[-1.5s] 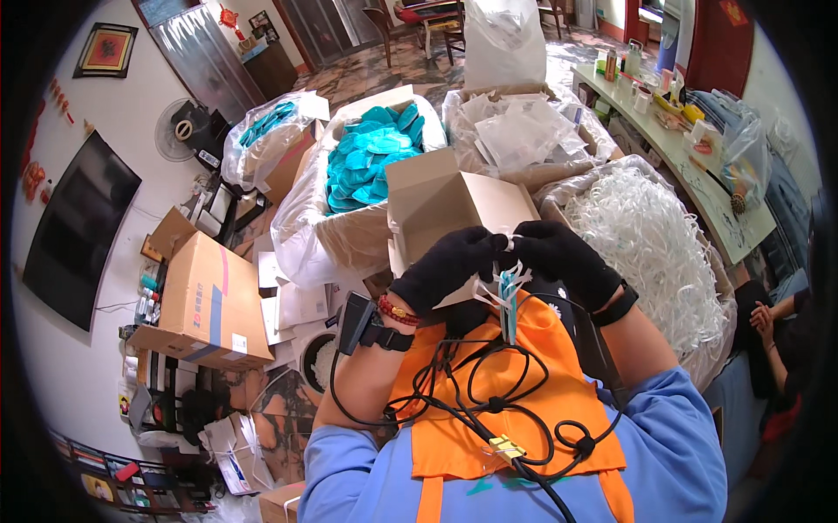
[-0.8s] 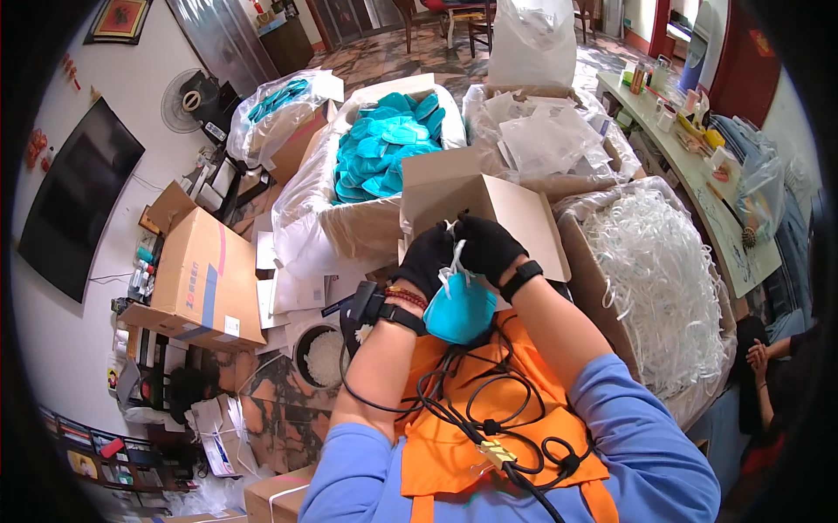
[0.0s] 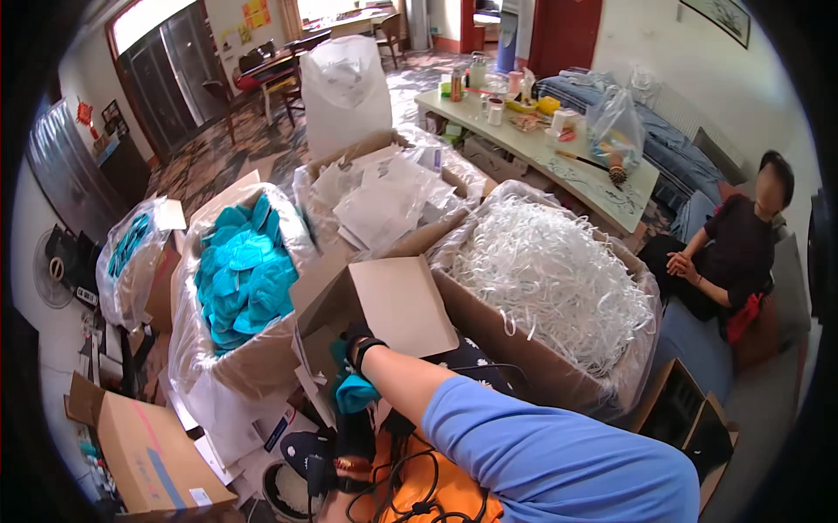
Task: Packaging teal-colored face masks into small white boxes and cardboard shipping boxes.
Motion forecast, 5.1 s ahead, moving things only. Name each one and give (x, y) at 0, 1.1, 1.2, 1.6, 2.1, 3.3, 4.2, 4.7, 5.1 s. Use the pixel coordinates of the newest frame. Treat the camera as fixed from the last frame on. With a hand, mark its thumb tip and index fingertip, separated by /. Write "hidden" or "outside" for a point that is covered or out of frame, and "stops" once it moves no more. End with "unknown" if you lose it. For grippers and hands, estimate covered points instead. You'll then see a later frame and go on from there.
small white cardboard box: (360, 320) (340, 346) (340, 346) (340, 346) (340, 346) (353, 342) (323, 354) (343, 348) (348, 345)
bunch of teal face masks: (356, 391) (369, 392) (371, 397) (379, 417) (387, 416) (404, 390) (409, 409) (416, 416) (417, 415)
left hand: (349, 403)/(350, 389) (327, 368)/(330, 360) (334, 370)/(336, 360) (342, 377)/(339, 367) (346, 380)/(350, 376) (376, 404)/(375, 399) (368, 380)/(367, 380) (377, 393)/(376, 391) (382, 399)/(382, 390)
right hand: (345, 340)/(347, 339) (349, 371)/(336, 331) (343, 366)/(332, 330) (337, 367)/(331, 360) (356, 371)/(345, 373) (342, 329)/(347, 323) (344, 372)/(343, 372) (345, 360)/(349, 352) (347, 333)/(353, 338)

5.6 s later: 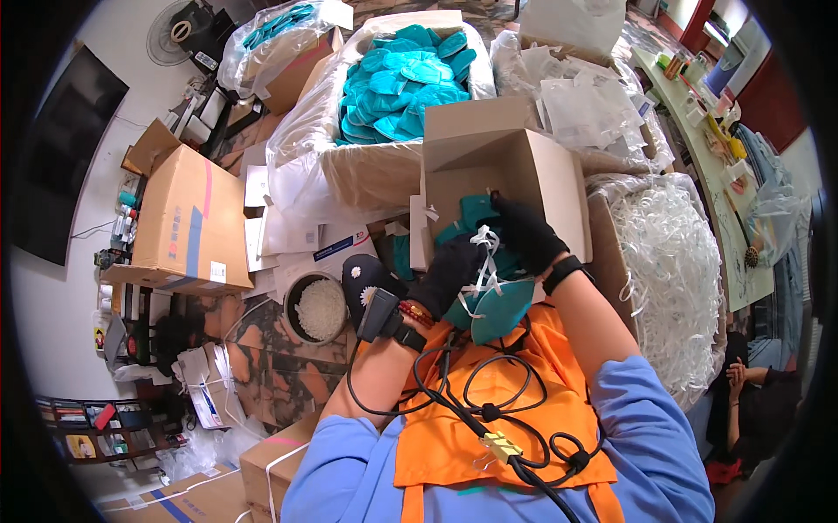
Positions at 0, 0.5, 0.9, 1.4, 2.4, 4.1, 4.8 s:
bunch of teal face masks: (494, 307) (488, 305) (483, 285) (493, 274) (483, 266) hidden (528, 363)
left hand: (483, 256)/(484, 249) (471, 242)/(481, 234) (494, 248)/(501, 232) (493, 258)/(498, 257) (473, 252)/(480, 253) (531, 288)/(537, 276) (399, 302)/(399, 299)
right hand: (494, 196)/(484, 209) (495, 234)/(487, 240) (519, 204)/(503, 207) (492, 212)/(491, 207) (484, 201)/(475, 205) (555, 275)/(539, 266) (641, 297)/(617, 285)

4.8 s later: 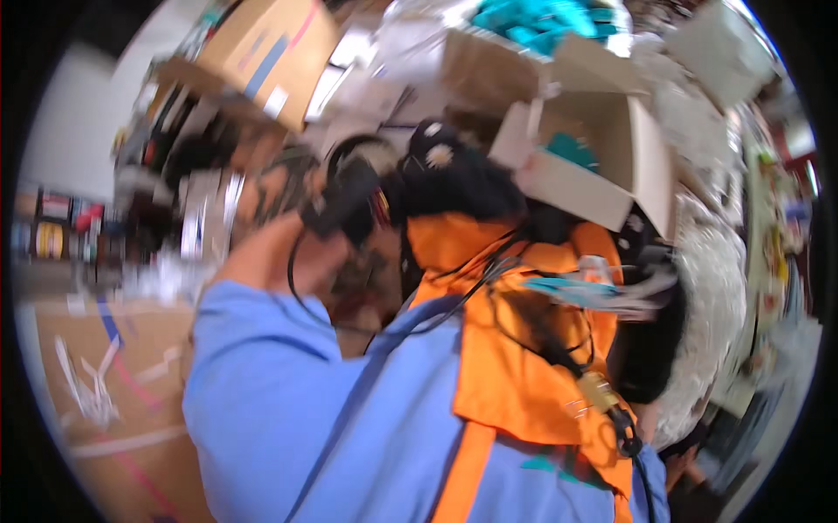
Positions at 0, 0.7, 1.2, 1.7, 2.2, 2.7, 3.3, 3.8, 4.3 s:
bunch of teal face masks: (572, 290) (580, 284) (574, 285) (713, 339) (640, 283) (637, 280) (589, 256) (581, 249) (600, 254)
bunch of white elastic straps: hidden hidden hidden hidden hidden hidden (629, 233) (614, 211) (575, 174)
left hand: (483, 161)/(482, 161) (628, 263)/(631, 234) (619, 257)/(614, 237) (433, 166)/(431, 164) (355, 149)/(351, 140) (605, 261)/(652, 201) (603, 241)/(617, 220) (610, 204)/(612, 204) (529, 103)/(545, 102)
right hand: (701, 274)/(685, 251) (665, 235)/(659, 223) (629, 245)/(634, 218) (748, 275)/(748, 243) (753, 245)/(751, 203) (728, 200)/(713, 206) (717, 221)/(715, 214) (586, 246)/(597, 217) (615, 249)/(620, 227)

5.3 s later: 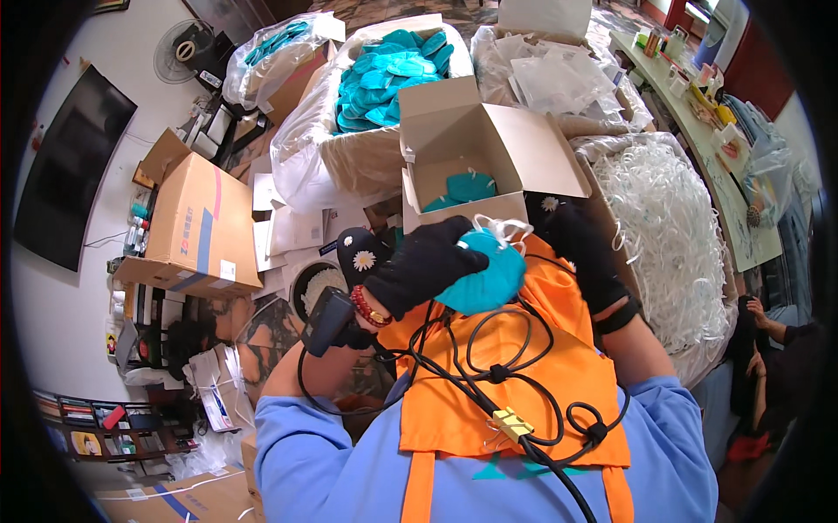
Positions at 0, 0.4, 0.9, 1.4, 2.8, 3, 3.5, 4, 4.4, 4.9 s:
bunch of teal face masks: (482, 272) (480, 303) (478, 296) (460, 277) (415, 231) (419, 240) (431, 253) (446, 262) (434, 267) (335, 213)
bunch of white elastic straps: (501, 231) (496, 255) hidden hidden (430, 348) (470, 278) (476, 291) (481, 283) (475, 242) (484, 258)
left hand: (486, 263)/(474, 234) (485, 291)/(490, 249) (474, 263)/(482, 248) (478, 227)/(469, 224) (421, 188)/(423, 189) (412, 170)/(426, 194) (450, 214)/(460, 195) (463, 208)/(453, 203) (444, 218)/(449, 196) (307, 178)/(328, 187)
right hand: (555, 222)/(550, 217) (503, 275)/(489, 226) (501, 274)/(497, 260) (491, 311)/(491, 310) (460, 354)/(445, 341) (471, 271)/(468, 251) (455, 261)/(449, 255) (474, 276)/(471, 257) (479, 228)/(468, 234) (467, 251)/(467, 253)

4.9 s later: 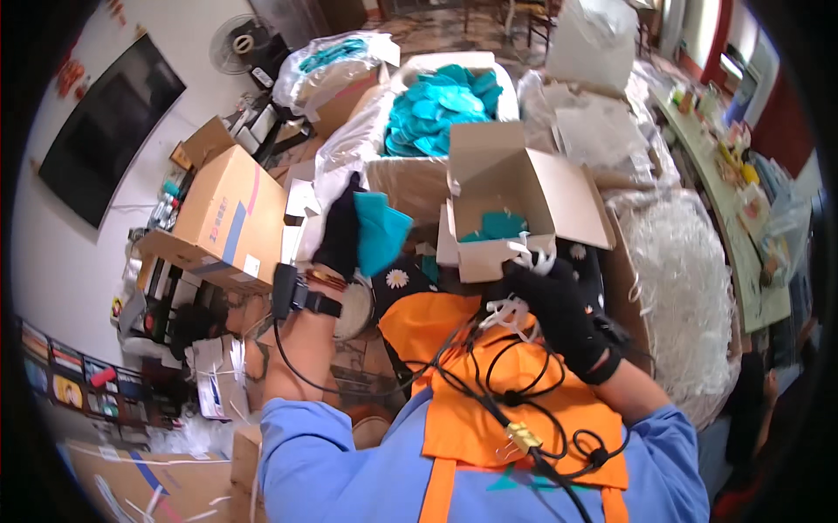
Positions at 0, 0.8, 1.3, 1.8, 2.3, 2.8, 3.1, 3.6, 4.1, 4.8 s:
small white cardboard box: (501, 207) (501, 207) (501, 207) (501, 207) (501, 207) (501, 207) (501, 207) (512, 200) (521, 207) (521, 211)
bunch of teal face masks: (380, 230) (444, 99) hidden hidden hidden hidden hidden hidden hidden hidden
bunch of white elastic straps: (517, 288) (542, 268) (570, 213) (571, 223) (561, 231) (570, 237) (583, 246) (730, 260) hidden hidden
left hand: (359, 192)/(377, 204) (438, 90)/(444, 92) (565, 224)/(585, 221) (541, 252)/(542, 250) (551, 251)/(550, 216) (547, 245)/(554, 237) (542, 263)/(546, 245) (502, 263)/(504, 246) (506, 282)/(506, 279) (524, 297)/(525, 295)
right hand: (504, 280)/(502, 282) (541, 254)/(535, 256) (603, 197)/(579, 193) (602, 212)/(581, 206) (591, 234)/(581, 220) (576, 235)/(565, 241) (593, 245)/(589, 255) (718, 285)/(732, 262) (746, 274)/(760, 257) (504, 244)/(508, 210)

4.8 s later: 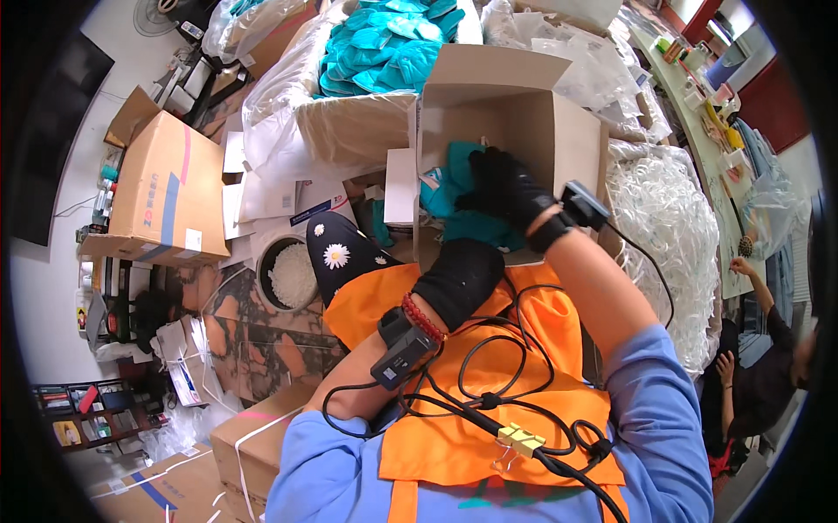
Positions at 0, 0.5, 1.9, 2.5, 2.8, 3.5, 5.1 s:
small white cardboard box: (487, 163) (500, 161) (461, 157) stops
bunch of teal face masks: (465, 194) (464, 178) (488, 149) (481, 178) (472, 164) (527, 174) (586, 176)
left hand: (492, 268)/(493, 265) (491, 270)/(492, 271) (475, 202)/(458, 176) (477, 179)/(461, 130) (454, 154)/(450, 145) (513, 192)/(519, 181) (566, 213)/(565, 191)
right hand: (465, 202)/(470, 159) (477, 175)/(478, 147) (524, 159)/(519, 135) (514, 177)/(490, 137) (526, 169)/(542, 132) (550, 184)/(537, 172) (609, 188)/(594, 158)

